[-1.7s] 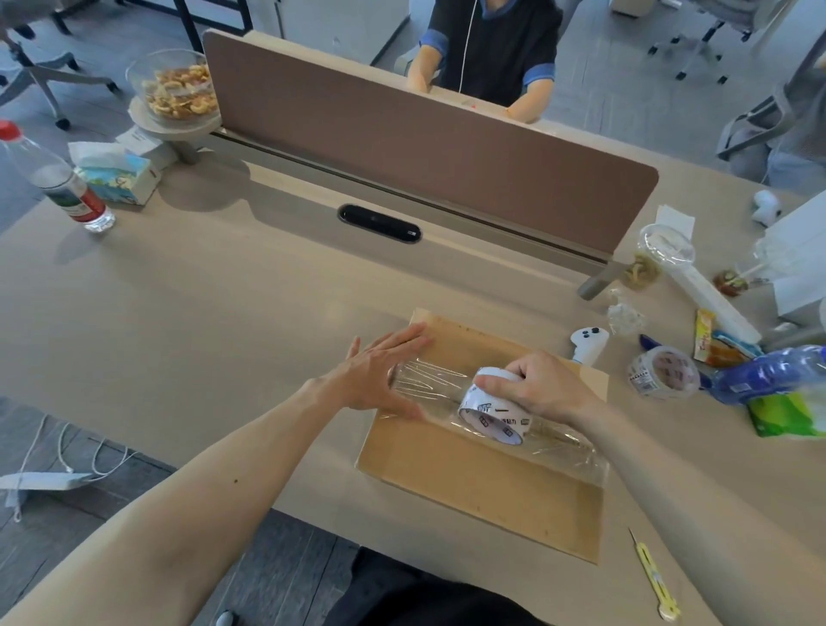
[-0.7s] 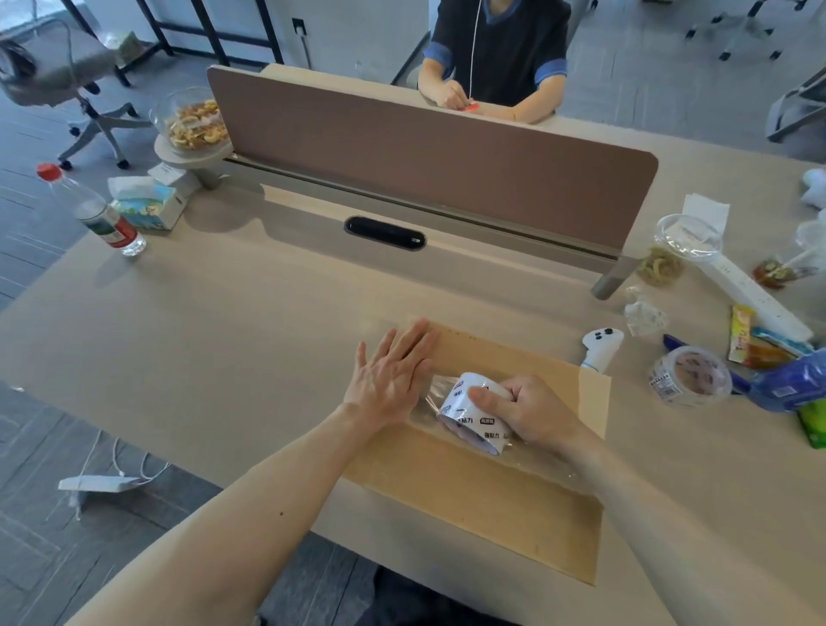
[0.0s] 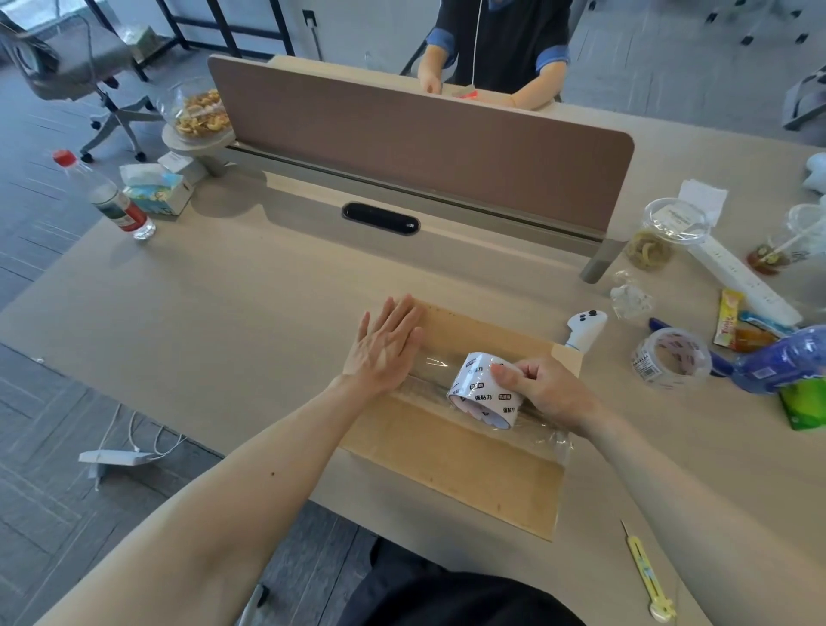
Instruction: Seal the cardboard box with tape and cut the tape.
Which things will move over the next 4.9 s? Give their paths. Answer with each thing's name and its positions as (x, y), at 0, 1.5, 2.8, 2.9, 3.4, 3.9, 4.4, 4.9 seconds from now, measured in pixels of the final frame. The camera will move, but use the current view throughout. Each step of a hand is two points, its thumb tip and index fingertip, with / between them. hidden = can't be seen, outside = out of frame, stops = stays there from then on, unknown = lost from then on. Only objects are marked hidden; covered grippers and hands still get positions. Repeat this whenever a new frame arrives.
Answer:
tape roll with white printed core: (487, 391) (556, 419) (607, 446) (609, 443) (628, 447) (631, 468) (606, 463) (592, 456)
left hand: (414, 327)/(417, 302) (443, 340)/(431, 307) (494, 353)/(479, 321) (529, 367)/(518, 336) (533, 374)/(524, 335) (555, 394)/(525, 337) (565, 397)/(555, 349) (623, 419)/(607, 409)
right hand: (490, 364)/(495, 400) (546, 389)/(602, 412) (576, 404)/(637, 430) (580, 403)/(645, 429) (601, 410)/(657, 443) (587, 430)/(650, 454) (579, 427)/(615, 453) (673, 501)/(673, 517)

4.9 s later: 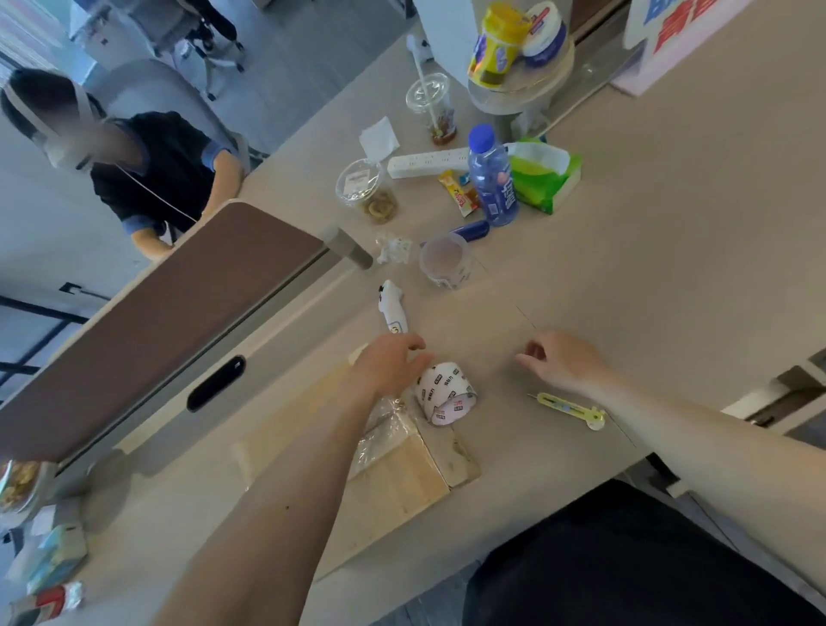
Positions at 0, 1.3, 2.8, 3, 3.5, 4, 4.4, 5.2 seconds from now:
tape roll with white printed core: (445, 392) (457, 382) (468, 372) (471, 370) (486, 367) (516, 366) (534, 361) (522, 358)
yellow utility knife: (570, 409) (453, 422) (457, 429) (489, 428) (514, 438) stops
left hand: (430, 352)/(424, 352) (450, 388)/(437, 376) (461, 382)/(453, 370) (461, 380)/(457, 366) (460, 376)/(465, 364) (491, 373)/(489, 348) (491, 367)/(487, 347) (476, 340)/(465, 335)
right hand: (515, 357)/(530, 363) (446, 429)/(448, 427) (464, 436)/(469, 457) (489, 430)/(492, 439) (505, 401)/(532, 364) (513, 385)/(536, 363) (535, 371)/(535, 346) (519, 379)/(514, 333)

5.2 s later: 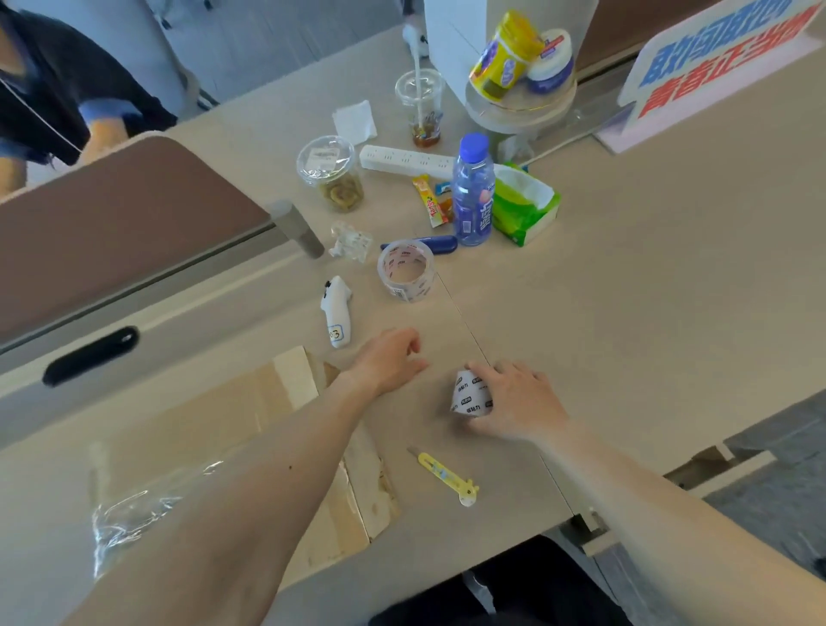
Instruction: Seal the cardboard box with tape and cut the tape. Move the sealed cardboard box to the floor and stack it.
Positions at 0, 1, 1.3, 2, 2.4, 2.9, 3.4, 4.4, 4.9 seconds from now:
brown cardboard box: (239, 480) (210, 516) (217, 509) (198, 501) outside outside outside outside outside
tape roll with white printed core: (474, 392) (442, 422) (442, 422) (442, 422) hidden hidden hidden hidden hidden
left hand: (425, 362)/(415, 354) (161, 500)/(130, 463) (153, 497)/(82, 484) (110, 510)/(49, 518) outside outside outside outside outside
right hand: (465, 414)/(467, 362) (230, 489)/(237, 428) (270, 452)/(312, 380) (241, 428)/(284, 381) outside/(52, 474) outside outside outside outside

